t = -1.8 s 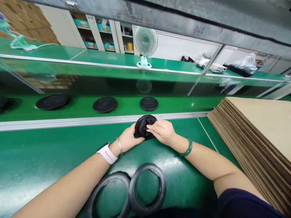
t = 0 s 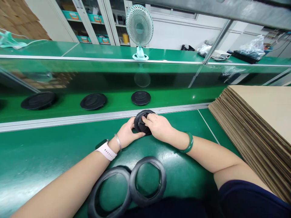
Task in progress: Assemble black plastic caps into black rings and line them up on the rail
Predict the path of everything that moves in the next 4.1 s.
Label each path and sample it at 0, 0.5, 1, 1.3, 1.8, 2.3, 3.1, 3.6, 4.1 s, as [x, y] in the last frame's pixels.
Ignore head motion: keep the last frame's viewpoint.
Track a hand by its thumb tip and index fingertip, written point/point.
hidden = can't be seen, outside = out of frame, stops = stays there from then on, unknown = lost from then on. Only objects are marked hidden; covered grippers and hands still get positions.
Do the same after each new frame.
black plastic ring: [145, 122] [144, 123] [144, 125] [144, 124] [143, 124] [143, 125] [142, 124] [150, 119] [165, 97]
black plastic cap: [145, 123] [144, 123] [144, 124] [144, 124] [143, 124] [143, 124] [142, 123] [150, 118] [165, 96]
left hand: [146, 134]/[141, 118] [145, 134]/[140, 118] [144, 127]/[140, 117] [143, 126]/[140, 118] [142, 124]/[139, 119] [141, 125]/[139, 119] [140, 123]/[137, 119] [137, 118]/[135, 117] [148, 149]/[144, 147]
right hand: [146, 124]/[142, 118] [149, 116]/[148, 114] [146, 118]/[150, 116] [147, 118]/[151, 117] [144, 126]/[144, 116] [143, 127]/[145, 117] [147, 116]/[145, 118] [156, 111]/[155, 113] [163, 106]/[162, 100]

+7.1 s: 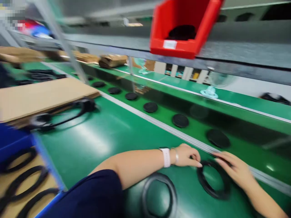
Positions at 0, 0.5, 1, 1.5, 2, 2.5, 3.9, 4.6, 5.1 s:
black plastic ring: [214, 179] [217, 170] [212, 160] [207, 158] [205, 158] [207, 158] [206, 153] stops
black plastic cap: hidden outside outside outside outside outside [230, 159] [227, 158] [227, 158]
left hand: [203, 169]/[199, 164] [204, 162]/[202, 157] [203, 168]/[202, 163] [202, 168]/[199, 162] [199, 167]/[198, 162] [199, 166]/[198, 161] [200, 165]/[198, 147] stops
right hand: [214, 163]/[209, 158] [215, 158]/[212, 157] [226, 152]/[221, 152] outside outside [281, 162]/[274, 157] [210, 157]/[207, 154] [209, 159]/[205, 156] [210, 159]/[206, 156]

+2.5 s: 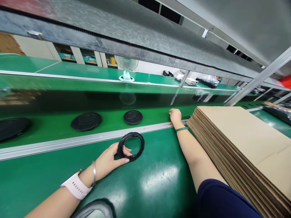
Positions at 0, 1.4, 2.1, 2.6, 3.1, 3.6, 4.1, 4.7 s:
black plastic cap: [171, 113] [130, 145] [129, 145] [128, 146] [130, 146] stops
left hand: [128, 159]/[128, 154] [129, 156]/[125, 140] stops
right hand: [173, 113]/[170, 112] [131, 145]/[129, 144] [131, 148]/[128, 147] [131, 147]/[129, 147] [130, 146]/[129, 145] [130, 146]/[128, 145] [130, 147]/[128, 146] [130, 148]/[126, 141]

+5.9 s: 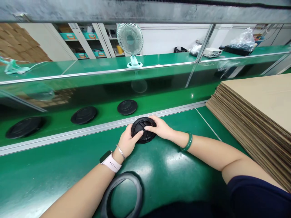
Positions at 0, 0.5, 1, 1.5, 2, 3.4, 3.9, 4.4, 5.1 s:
black plastic ring: [144, 130] [143, 131] [141, 130] [161, 100] [142, 105] stops
black plastic cap: [144, 130] [143, 130] [141, 129] [161, 99] [142, 104] stops
black plastic ring: [122, 197] [122, 197] [122, 197] [122, 197] [129, 176] [142, 128] stops
black plastic cap: hidden hidden hidden [214, 88] [214, 88] [214, 88] [214, 88] [212, 89] [189, 93]
left hand: [143, 131]/[139, 124] [143, 131]/[140, 125] [142, 130]/[138, 126] [144, 132]/[142, 129] [138, 127]/[139, 129] [145, 136]/[145, 134] [144, 136]/[144, 133] [144, 135]/[143, 133] [144, 138]/[143, 131]
right hand: [145, 127]/[146, 121] [146, 131]/[146, 121] [148, 125]/[145, 124] [162, 110]/[161, 102] [148, 175]/[144, 171] [187, 95]/[189, 91] [200, 88]/[206, 88] [198, 91]/[201, 91] [191, 94]/[189, 92]

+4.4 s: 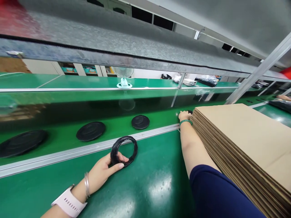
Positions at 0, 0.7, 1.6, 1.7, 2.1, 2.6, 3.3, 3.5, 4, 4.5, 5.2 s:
black plastic cap: [190, 113] [172, 116] [112, 156] [116, 154] [120, 154] [120, 154] [121, 154] [122, 154] [124, 153] [123, 155] [122, 155]
left hand: [124, 162]/[123, 160] [124, 166]/[123, 157] [125, 165]/[122, 149] [126, 165]/[121, 149] [126, 164]/[121, 148] [126, 164]/[120, 148] [127, 165]/[121, 150] [127, 165]/[121, 150] [127, 167]/[120, 149] [124, 157]/[121, 147] [122, 155]/[119, 148]
right hand: [180, 113]/[183, 113] [174, 115]/[173, 113] [125, 149]/[125, 148] [125, 151]/[125, 149] [125, 153]/[123, 153] [125, 153]/[124, 153] [125, 153]/[122, 151] [126, 153]/[121, 148] [131, 143]/[131, 140] [128, 146]/[132, 144] [125, 155]/[127, 144]

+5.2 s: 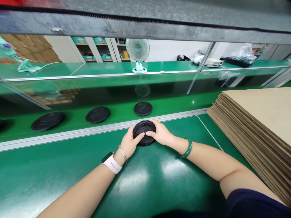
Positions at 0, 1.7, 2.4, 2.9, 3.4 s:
black plastic ring: [145, 133] [171, 106] stops
black plastic cap: [145, 133] [171, 106] stops
bunch of black rings: hidden hidden hidden outside [129, 175]

